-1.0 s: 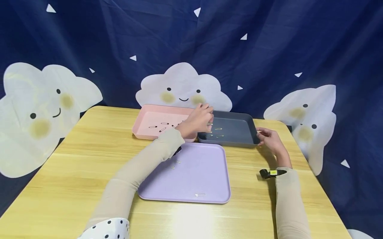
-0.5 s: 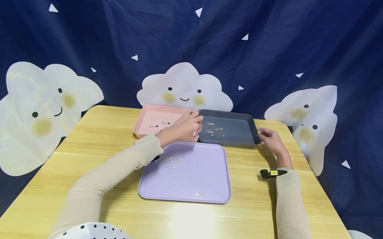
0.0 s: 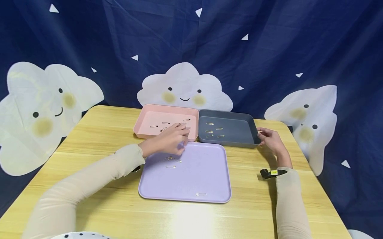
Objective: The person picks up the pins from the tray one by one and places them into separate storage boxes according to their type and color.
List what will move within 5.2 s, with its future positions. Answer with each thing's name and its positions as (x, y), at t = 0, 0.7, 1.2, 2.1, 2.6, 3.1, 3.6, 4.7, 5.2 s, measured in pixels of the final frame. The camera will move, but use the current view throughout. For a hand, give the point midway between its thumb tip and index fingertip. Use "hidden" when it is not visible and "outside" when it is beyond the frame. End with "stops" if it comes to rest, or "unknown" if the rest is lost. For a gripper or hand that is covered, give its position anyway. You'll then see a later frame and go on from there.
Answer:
gold safety pin: (178, 161) (178, 161) (178, 161) (187, 156) (200, 135) (214, 122) (218, 114) (212, 123) (212, 123)
left hand: (183, 149) (174, 162) (175, 160) (183, 154) (195, 136) (209, 122) (212, 115) (207, 125) (207, 125)

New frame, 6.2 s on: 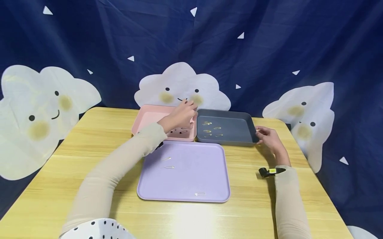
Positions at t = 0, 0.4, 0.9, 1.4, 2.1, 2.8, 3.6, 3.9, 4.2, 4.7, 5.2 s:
gold safety pin: (168, 159) (168, 159) (168, 159) (168, 159) (167, 159) (169, 158) (191, 147) (205, 141) (215, 135) (229, 127) (233, 125)
left hand: (191, 123) (182, 134) (171, 150) (166, 158) (165, 159) (166, 159) (188, 147) (199, 141) (210, 135) (225, 127) (229, 125)

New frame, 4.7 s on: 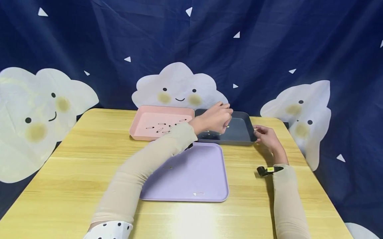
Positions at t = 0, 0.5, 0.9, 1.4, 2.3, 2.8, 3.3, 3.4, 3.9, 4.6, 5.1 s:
left hand: (223, 126) (227, 124) (225, 127) (222, 129) (220, 130) (215, 128) (207, 138) (205, 145) (202, 172) (196, 190) (196, 189)

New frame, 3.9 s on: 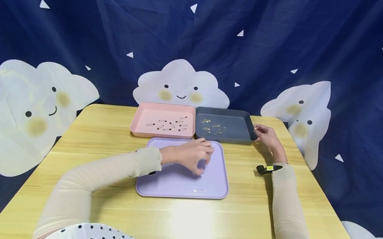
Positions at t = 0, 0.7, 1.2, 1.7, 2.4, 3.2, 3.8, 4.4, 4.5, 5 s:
gold safety pin: (199, 191) (199, 191) (200, 189) (201, 187) (208, 168) (227, 130) (238, 125) (234, 128) (234, 128) (233, 131)
left hand: (203, 170) (197, 187) (196, 187) (196, 186) (204, 167) (222, 128) (232, 125) (230, 128) stops

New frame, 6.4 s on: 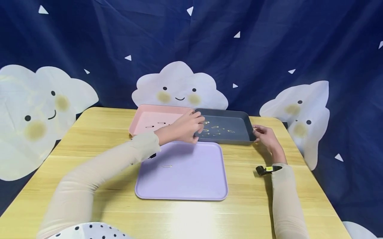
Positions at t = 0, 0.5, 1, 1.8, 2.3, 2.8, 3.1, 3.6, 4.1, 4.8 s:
gold safety pin: (168, 167) (168, 167) (168, 167) (170, 165) (171, 165) (176, 164) (179, 161) (195, 140) (211, 121) (225, 110)
left hand: (197, 135) (180, 150) (169, 165) (166, 165) (167, 165) (171, 165) (175, 161) (191, 141) (205, 123) (221, 111)

